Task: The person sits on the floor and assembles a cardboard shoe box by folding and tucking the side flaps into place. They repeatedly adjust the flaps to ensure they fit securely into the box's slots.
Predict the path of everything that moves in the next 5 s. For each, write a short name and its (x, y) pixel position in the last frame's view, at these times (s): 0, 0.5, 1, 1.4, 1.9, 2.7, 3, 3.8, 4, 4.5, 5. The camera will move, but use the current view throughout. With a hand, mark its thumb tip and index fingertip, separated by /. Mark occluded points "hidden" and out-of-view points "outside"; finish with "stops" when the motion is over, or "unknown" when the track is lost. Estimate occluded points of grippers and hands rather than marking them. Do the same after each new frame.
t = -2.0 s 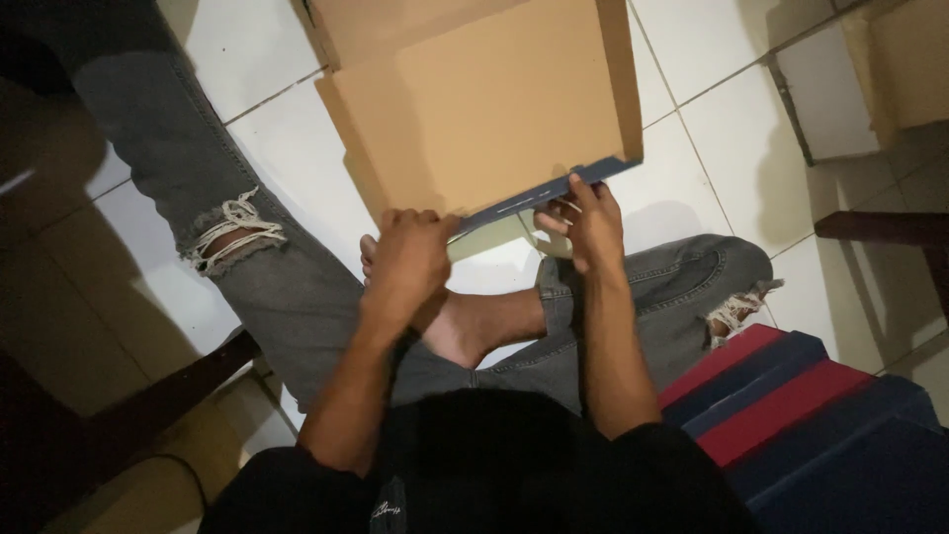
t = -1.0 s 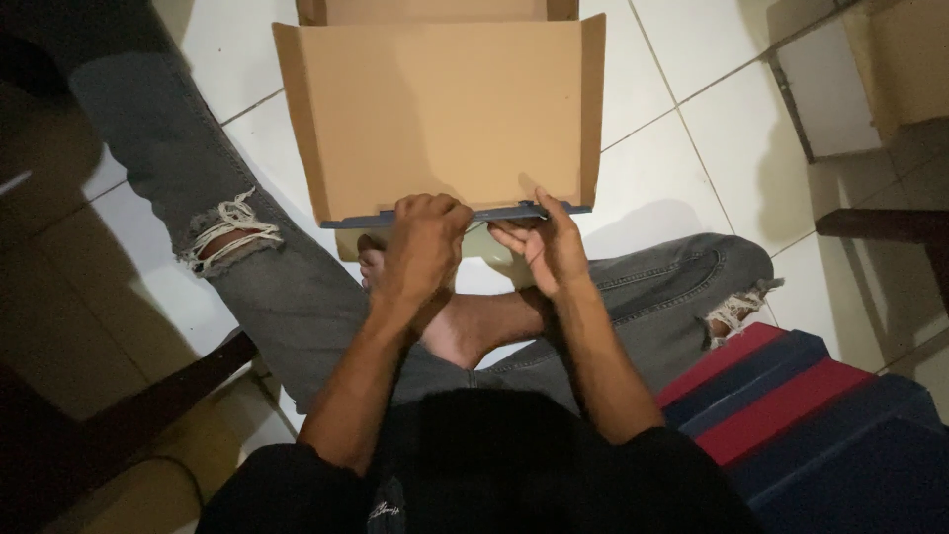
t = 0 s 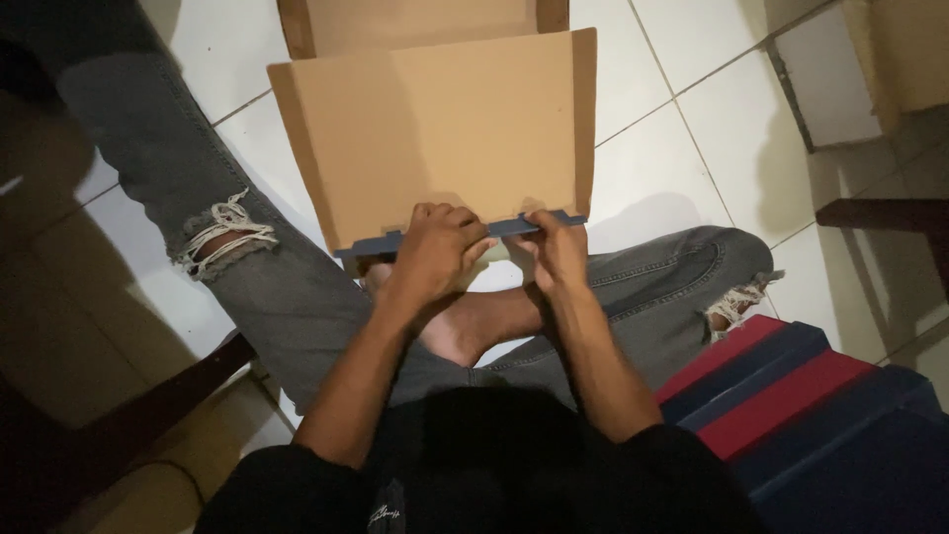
navy and brown cardboard shoe box: (440, 96) (441, 107) (438, 109) (438, 108) (432, 106) (431, 101) (424, 101) (412, 87) (410, 89) (392, 83) (374, 93)
left hand: (493, 241)/(487, 240) (501, 247)/(493, 245) (513, 218)/(521, 217) (519, 214)/(520, 213) (513, 217)/(515, 214) (529, 235)/(523, 214) (512, 237)/(517, 219) (512, 214)/(510, 213) (506, 217)/(503, 219) (492, 218)/(489, 213) (487, 233)/(482, 222)
right hand: (523, 212)/(533, 211) (525, 214)/(539, 210) (523, 216)/(536, 208) (526, 215)/(536, 208) (545, 206)/(542, 209) (548, 199)/(547, 202) (548, 204)/(550, 207) (561, 177)/(549, 181) (552, 176)/(543, 185) (570, 178)/(571, 157) (554, 189)/(549, 176)

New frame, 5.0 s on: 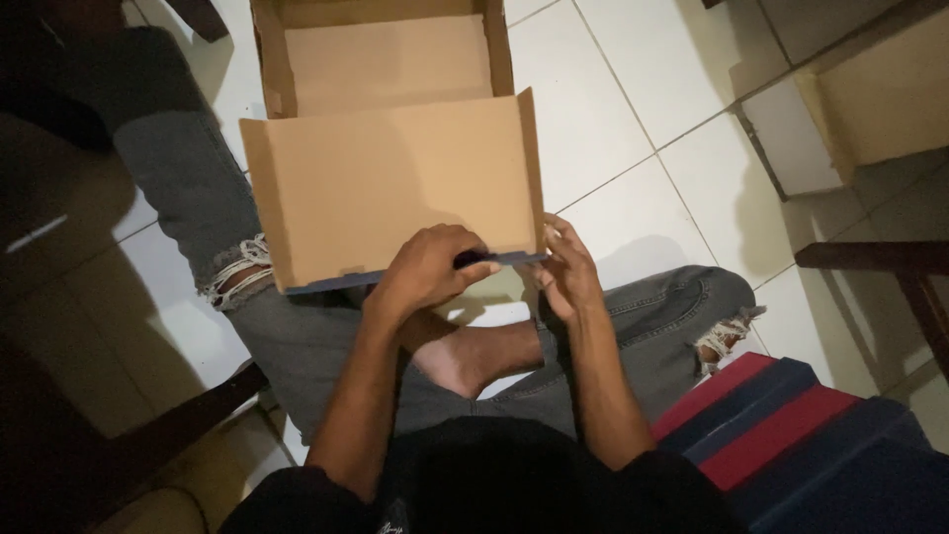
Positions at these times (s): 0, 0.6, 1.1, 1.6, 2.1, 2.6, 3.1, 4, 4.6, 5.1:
navy and brown cardboard shoe box: (391, 147) (365, 156) (359, 159) (372, 113) (355, 116) (338, 106) (335, 115) (330, 133) (343, 136) (445, 140)
left hand: (490, 268)/(485, 258) (500, 235)/(487, 235) (487, 251)/(488, 239) (209, 200)/(211, 176) (219, 183)/(240, 191) (210, 162)/(209, 157) (228, 172)/(218, 165) (234, 180)/(236, 191) (251, 187)/(241, 186) (351, 203)/(358, 203)
right hand: (550, 230)/(545, 219) (495, 260)/(498, 236) (498, 222)/(498, 208) (510, 178)/(526, 164) (488, 160)/(498, 149) (465, 172)/(480, 157) unknown

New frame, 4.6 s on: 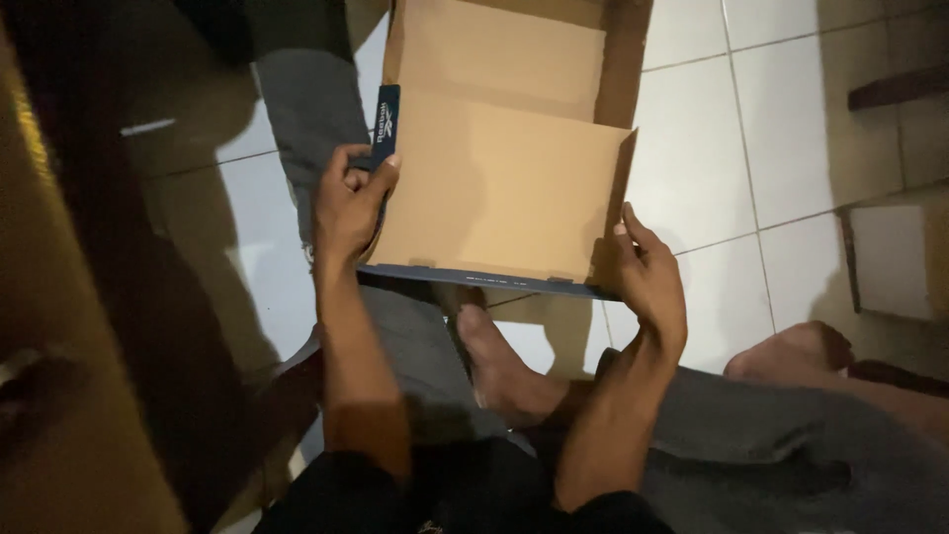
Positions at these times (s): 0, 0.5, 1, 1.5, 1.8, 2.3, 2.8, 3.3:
navy and brown cardboard shoe box: (507, 142) (607, 177) (661, 167) (650, 174) (653, 174) (665, 177) (659, 175) (656, 177)
left hand: (394, 163)/(376, 156) (498, 213)/(492, 210) (599, 269)/(562, 260) (598, 344)/(590, 347) (614, 341)/(615, 327) (634, 338)/(639, 329) (606, 328)/(607, 315) (608, 326)/(614, 307)
right hand: (623, 228)/(628, 206) (805, 294)/(754, 273) (651, 289)/(650, 277) (640, 296)/(637, 276) (616, 319)/(629, 290) (617, 310)/(633, 288) (611, 311)/(634, 285) (619, 305)/(621, 290)

